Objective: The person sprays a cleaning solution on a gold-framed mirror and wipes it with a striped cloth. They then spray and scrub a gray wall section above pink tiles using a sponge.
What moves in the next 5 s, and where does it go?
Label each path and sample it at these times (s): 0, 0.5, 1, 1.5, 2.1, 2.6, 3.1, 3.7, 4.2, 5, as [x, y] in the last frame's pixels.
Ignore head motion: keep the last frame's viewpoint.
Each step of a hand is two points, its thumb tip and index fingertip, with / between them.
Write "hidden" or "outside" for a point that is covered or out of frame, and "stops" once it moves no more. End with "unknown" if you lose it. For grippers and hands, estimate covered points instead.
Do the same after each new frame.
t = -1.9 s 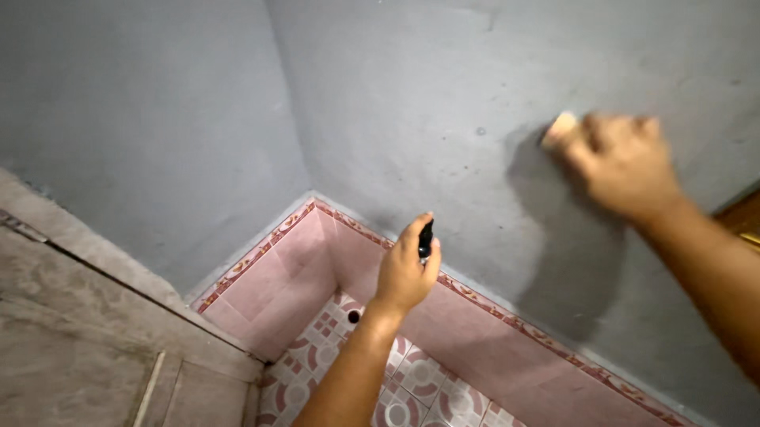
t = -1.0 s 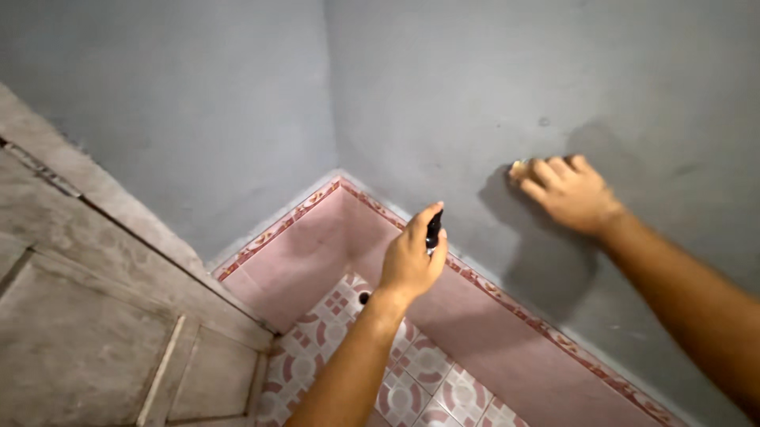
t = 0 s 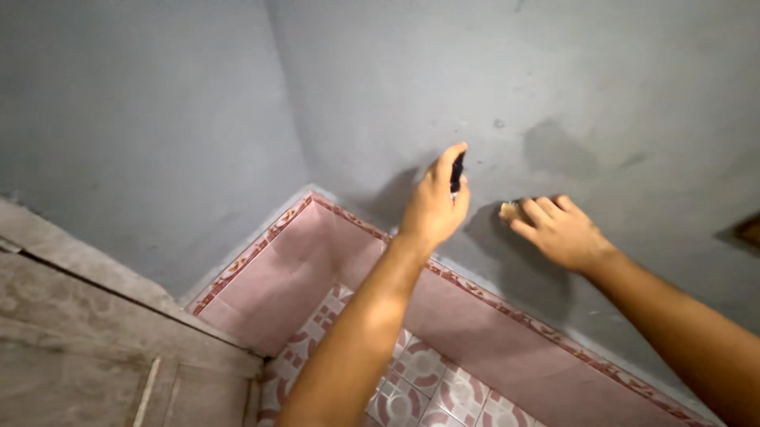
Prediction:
small black spray bottle: [455, 177] [444, 169] [417, 230] [425, 235] [432, 238] [428, 232] [432, 239] [428, 242] [424, 242] [409, 236]
yellow scrubbing sponge: [518, 213] [529, 210] [506, 147] [547, 89] [526, 104] [544, 79] [499, 158] [482, 177] [509, 125] [489, 150]
left hand: [463, 179]/[460, 143] [453, 171]/[443, 135] [431, 226]/[418, 197] [440, 233]/[430, 205] [446, 235]/[437, 206] [444, 232]/[435, 204] [445, 236]/[437, 207] [442, 239]/[433, 211] [439, 240]/[429, 212] [423, 233]/[413, 206]
right hand: [531, 229]/[506, 210] [545, 227]/[519, 205] [510, 167]/[497, 147] [539, 109]/[544, 92] [515, 125]/[519, 108] [536, 118]/[531, 100] [515, 173]/[489, 156] [495, 190]/[472, 172] [506, 148]/[499, 133] [495, 167]/[486, 155]

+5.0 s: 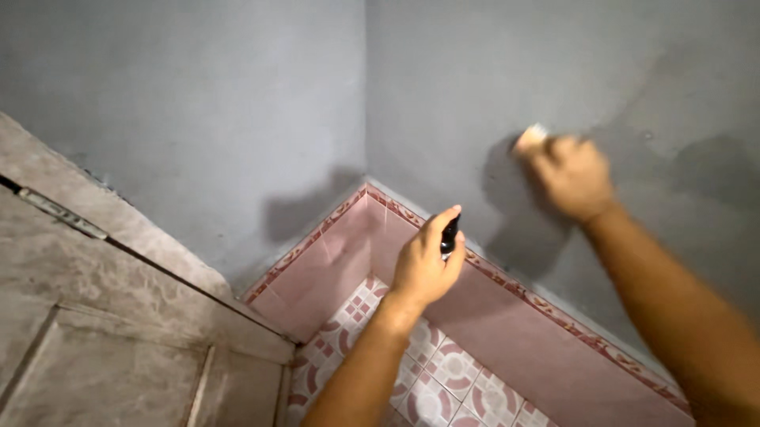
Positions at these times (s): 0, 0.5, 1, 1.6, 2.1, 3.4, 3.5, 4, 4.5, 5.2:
small black spray bottle: [448, 240] [453, 231] [457, 209] [450, 205] [435, 229] [422, 236] [423, 234] [424, 235] [432, 232] [438, 230]
yellow scrubbing sponge: [537, 145] [534, 208] [544, 203] [543, 209] [553, 148] [575, 93] [569, 94] [554, 149] [516, 211] [503, 205]
left hand: [463, 237]/[454, 208] [464, 229]/[459, 200] [466, 209]/[461, 181] [460, 206]/[455, 178] [446, 228]/[440, 203] [435, 232]/[428, 208] [436, 232]/[429, 207] [439, 232]/[432, 206] [446, 227]/[438, 203] [451, 228]/[445, 203]
right hand: [543, 164]/[533, 150] [545, 227]/[527, 206] [548, 226]/[532, 203] [541, 229]/[536, 208] [542, 168]/[545, 150] [557, 126]/[551, 111] [558, 121]/[561, 105] [567, 169]/[556, 148] [530, 225]/[503, 204] [514, 221]/[489, 198]

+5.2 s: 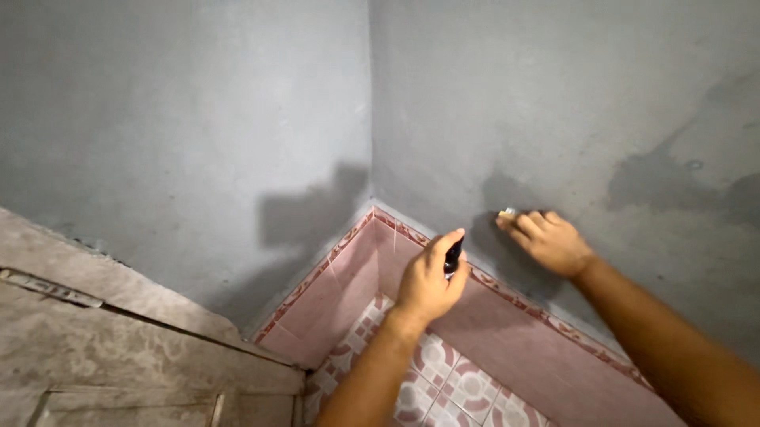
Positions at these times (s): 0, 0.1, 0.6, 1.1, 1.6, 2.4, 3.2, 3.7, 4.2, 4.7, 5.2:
small black spray bottle: [451, 260] [448, 259] [439, 243] [430, 238] [423, 239] [423, 242] [421, 240] [424, 240] [423, 244] [418, 247] [448, 258]
yellow scrubbing sponge: [513, 221] [516, 211] [510, 213] [552, 139] [521, 195] [515, 215] [517, 216] [545, 144] [518, 211] [536, 162] [594, 172]
left hand: [464, 255]/[456, 231] [462, 255]/[454, 230] [451, 241]/[442, 215] [444, 237]/[432, 211] [437, 236]/[424, 211] [435, 239]/[424, 214] [433, 237]/[421, 213] [437, 236]/[424, 213] [434, 241]/[422, 216] [431, 243]/[418, 219] [461, 257]/[452, 231]
right hand: [525, 236]/[498, 215] [532, 228]/[501, 205] [524, 228]/[497, 206] [560, 166]/[541, 146] [539, 215]/[513, 195] [534, 233]/[505, 210] [534, 237]/[506, 212] [551, 167]/[530, 145] [534, 231]/[507, 206] [542, 184]/[523, 164] [599, 193]/[584, 177]

